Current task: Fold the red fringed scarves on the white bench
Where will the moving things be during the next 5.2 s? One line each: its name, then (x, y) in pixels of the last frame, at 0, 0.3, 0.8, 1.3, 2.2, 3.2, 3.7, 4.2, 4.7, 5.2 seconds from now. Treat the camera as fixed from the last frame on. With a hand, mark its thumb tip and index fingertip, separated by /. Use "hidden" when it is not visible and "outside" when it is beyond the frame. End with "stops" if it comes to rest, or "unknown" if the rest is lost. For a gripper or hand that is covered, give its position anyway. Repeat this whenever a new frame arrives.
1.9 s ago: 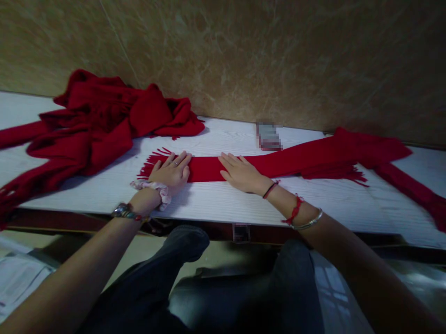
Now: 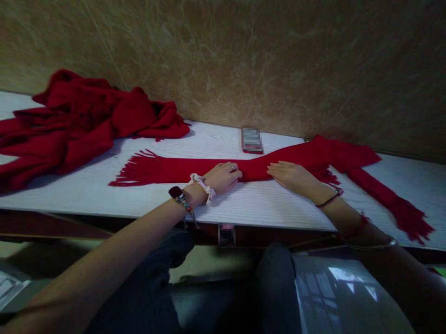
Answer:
red fringed scarf: (251, 170) (251, 170) (249, 171) (247, 171) (249, 170) (249, 167) (233, 155) (304, 151) (307, 156) (307, 160)
left hand: (237, 179)/(238, 179) (237, 179)/(239, 180) (232, 178)/(237, 179) (231, 179)/(229, 161) (236, 178)/(240, 165) (223, 158)/(218, 158) (230, 137)/(229, 147) unknown
right hand: (273, 176)/(265, 173) (273, 174)/(266, 171) (257, 173)/(253, 163) (274, 171)/(271, 160) (306, 153)/(309, 142) (226, 179)/(224, 180) (239, 157)/(236, 158) (337, 139)/(323, 125) (334, 153)/(324, 137) (335, 155)/(323, 139)

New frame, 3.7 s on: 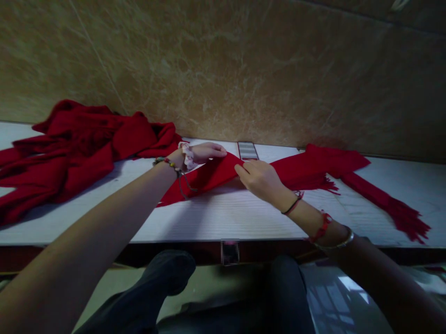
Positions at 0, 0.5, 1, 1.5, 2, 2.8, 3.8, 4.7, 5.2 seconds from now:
red fringed scarf: (233, 170) (300, 160) (303, 165) (304, 169) (308, 167) (303, 169) stops
right hand: (240, 172)/(237, 173) (329, 148)/(315, 136) (328, 160)/(317, 147) (329, 162)/(316, 148) (317, 149)/(308, 141) (310, 153)/(306, 146) unknown

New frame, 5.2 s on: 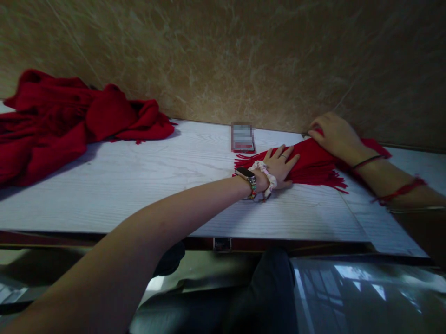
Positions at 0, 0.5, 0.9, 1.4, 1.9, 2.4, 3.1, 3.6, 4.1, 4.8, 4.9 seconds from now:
red fringed scarf: (304, 163) (304, 163) (302, 167) (267, 169) (204, 156) (203, 156) (202, 156) (204, 156) (203, 154) (167, 169) (167, 169)
left hand: (291, 182)/(298, 156) (292, 179)/(294, 156) (301, 183)/(304, 150) (257, 184)/(268, 154) (195, 175)/(201, 145) (194, 175)/(204, 148) (174, 162)/(191, 147) (188, 169)/(194, 144) (181, 162)/(192, 142) (99, 170)/(123, 160) (98, 170)/(122, 160)

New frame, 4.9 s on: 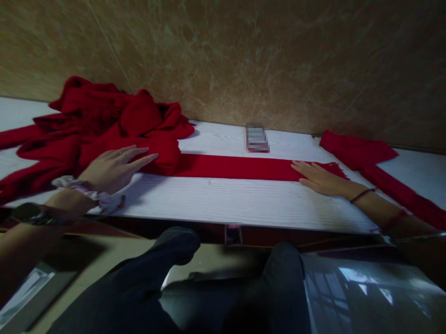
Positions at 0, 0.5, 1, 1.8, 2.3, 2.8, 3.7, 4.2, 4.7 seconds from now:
left hand: (136, 164)/(152, 156) (225, 170)/(228, 153) (230, 175)/(233, 162) (232, 169)/(233, 156) (234, 168)/(231, 156) (234, 170)/(225, 154) (190, 159)/(184, 139) (185, 151)/(183, 137) (179, 150)/(179, 136)
right hand: (298, 181)/(289, 167) (249, 174)/(244, 161) (296, 178)/(289, 166) (285, 170)/(280, 158) (273, 165)/(269, 152) (265, 172)/(260, 160) (208, 169)/(207, 155) (220, 172)/(218, 158) (194, 169)/(195, 155)

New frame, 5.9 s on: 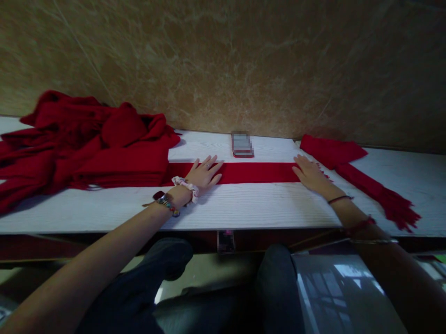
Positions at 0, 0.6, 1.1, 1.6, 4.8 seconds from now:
red fringed scarf: (178, 171) (176, 172) (171, 175) (164, 177) (188, 171)
left hand: (220, 176)/(223, 164) (224, 183)/(230, 173) unknown
right hand: (292, 169)/(290, 160) (260, 184)/(253, 172) (195, 158)/(189, 140) (144, 167)/(145, 160) (268, 163)/(263, 159)

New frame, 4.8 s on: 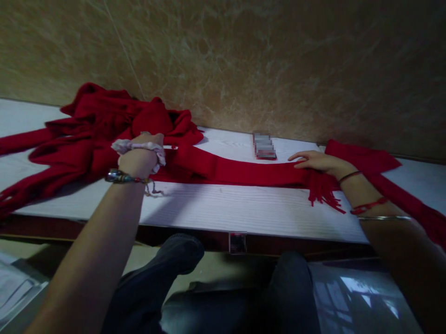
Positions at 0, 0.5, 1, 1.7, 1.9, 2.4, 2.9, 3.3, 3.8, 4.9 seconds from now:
red fringed scarf: (209, 168) (212, 168) (221, 165) (222, 168) (222, 168) (222, 168) (220, 168) (221, 168) (208, 164) (206, 167)
right hand: (294, 167)/(287, 162) (295, 167)/(288, 162) (314, 162)/(307, 159) (321, 169)/(316, 161) (324, 168)/(319, 161) (326, 172)/(320, 166) (325, 173)/(320, 166) (347, 170)/(336, 162) (317, 189)/(311, 190) (342, 200)/(338, 205)

